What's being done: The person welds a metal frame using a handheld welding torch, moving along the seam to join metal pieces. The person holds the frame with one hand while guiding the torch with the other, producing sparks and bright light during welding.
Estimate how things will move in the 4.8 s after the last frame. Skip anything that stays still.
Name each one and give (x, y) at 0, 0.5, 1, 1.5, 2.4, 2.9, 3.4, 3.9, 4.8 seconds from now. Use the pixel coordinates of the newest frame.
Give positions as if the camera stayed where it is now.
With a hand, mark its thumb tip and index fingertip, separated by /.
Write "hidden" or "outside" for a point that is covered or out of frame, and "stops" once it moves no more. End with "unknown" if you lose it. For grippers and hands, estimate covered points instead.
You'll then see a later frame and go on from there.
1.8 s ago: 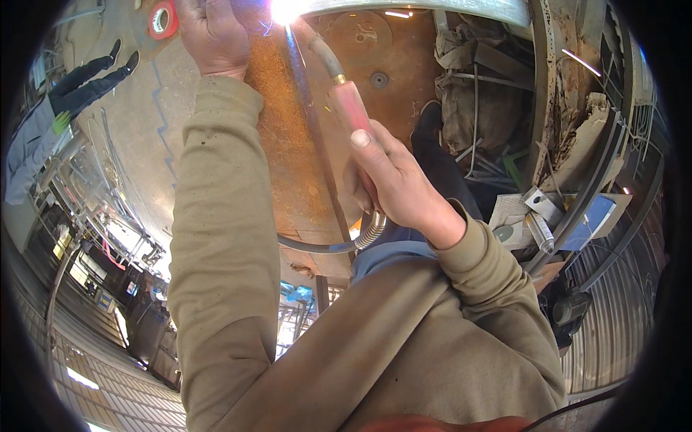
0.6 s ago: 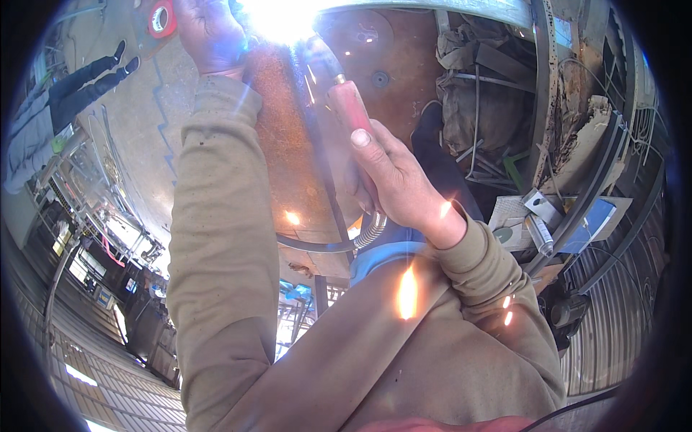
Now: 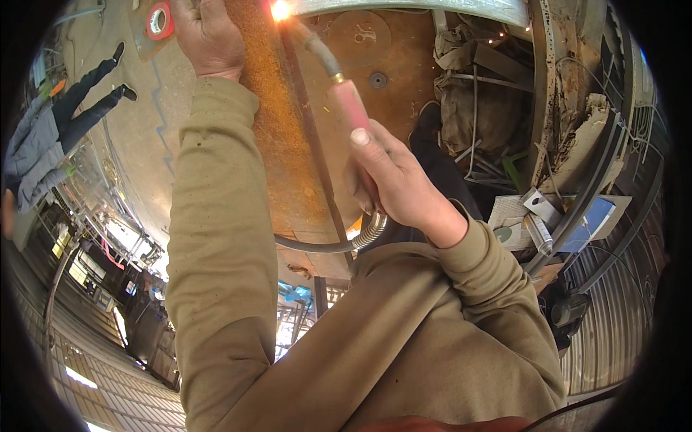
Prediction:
red-handled welding torch: (350, 110) (350, 110) (352, 108) (362, 105) (361, 102) (354, 105) (352, 108) (360, 108) (388, 108)
right hand: (357, 128)/(337, 134) (358, 127)/(336, 136) (362, 124)/(336, 133) (367, 121)/(340, 127) (367, 120)/(338, 129) (364, 119)/(334, 133) (362, 125)/(335, 135) (367, 123)/(336, 136) (399, 117)/(360, 118)

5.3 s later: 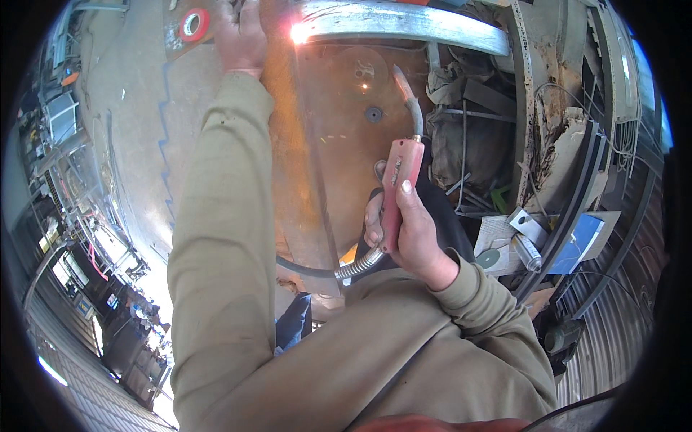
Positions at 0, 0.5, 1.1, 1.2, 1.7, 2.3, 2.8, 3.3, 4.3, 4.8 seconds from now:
red-handled welding torch: (403, 167) (353, 120) (356, 118) (365, 122) (354, 123) (349, 122) (346, 123) (347, 122) (350, 129) (345, 125)
left hand: (248, 0)/outside (246, 49)/(232, 43) (237, 58)/(232, 54) (236, 59)/(230, 55) (232, 61)/(230, 55) (231, 60)/(228, 55) (239, 62)/(236, 53) (233, 67)/(239, 56) (232, 62)/(229, 56) (236, 59)/(233, 56)
right hand: (409, 174)/(373, 169) (372, 114)/(332, 135) (374, 116)/(337, 135) (382, 121)/(340, 136) (371, 121)/(332, 145) (365, 119)/(327, 144) (364, 120)/(326, 144) (366, 117)/(328, 142) (367, 129)/(324, 142) (364, 123)/(325, 142)

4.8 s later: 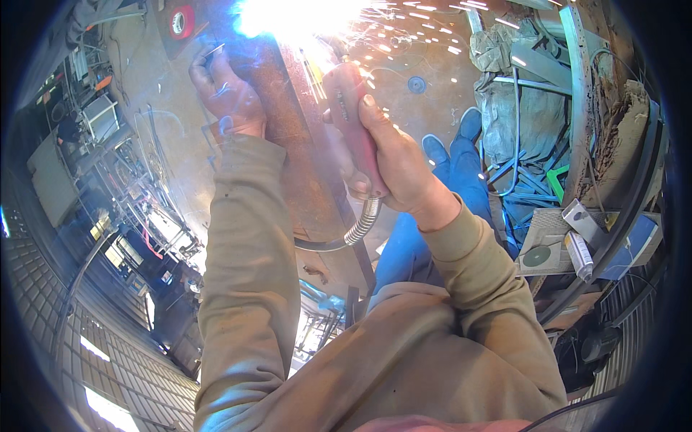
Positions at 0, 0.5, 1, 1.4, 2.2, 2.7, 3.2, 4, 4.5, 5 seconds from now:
red-handled welding torch: (347, 103) (348, 102) (430, 186) (414, 293) (327, 338) (284, 312) (271, 265) (235, 188) (241, 176) (217, 148)
left hand: (216, 49)/(218, 45) (216, 52)/(219, 44) (225, 43)/(221, 36) (245, 260)/(236, 238) (370, 323)/(364, 313) (317, 298)/(315, 288) (283, 289)/(283, 279) (242, 232)/(240, 227) (202, 204)/(206, 202) (172, 182)/(176, 179)
right hand: (369, 98)/(328, 124) (369, 95)/(325, 127) (402, 206)/(394, 171) (373, 301)/(376, 274) (306, 329)/(304, 316) (267, 305)/(267, 297) (269, 274)/(267, 262) (240, 209)/(245, 194) (241, 196)/(250, 184) (214, 164)/(224, 159)

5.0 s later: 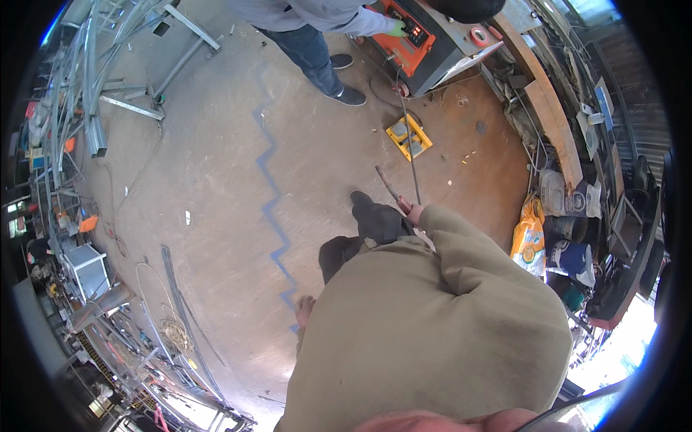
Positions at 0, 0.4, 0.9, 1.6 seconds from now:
red-handled welding torch: (403, 203) (379, 226) (319, 288) (363, 261)
left hand: (307, 295)/(307, 293) (270, 275)/(270, 274) (241, 278)/(243, 277) (241, 274)/(242, 273)
right hand: (407, 221)/(410, 215) (380, 250)/(382, 252) (320, 326)/(323, 319) (356, 276)/(362, 267)

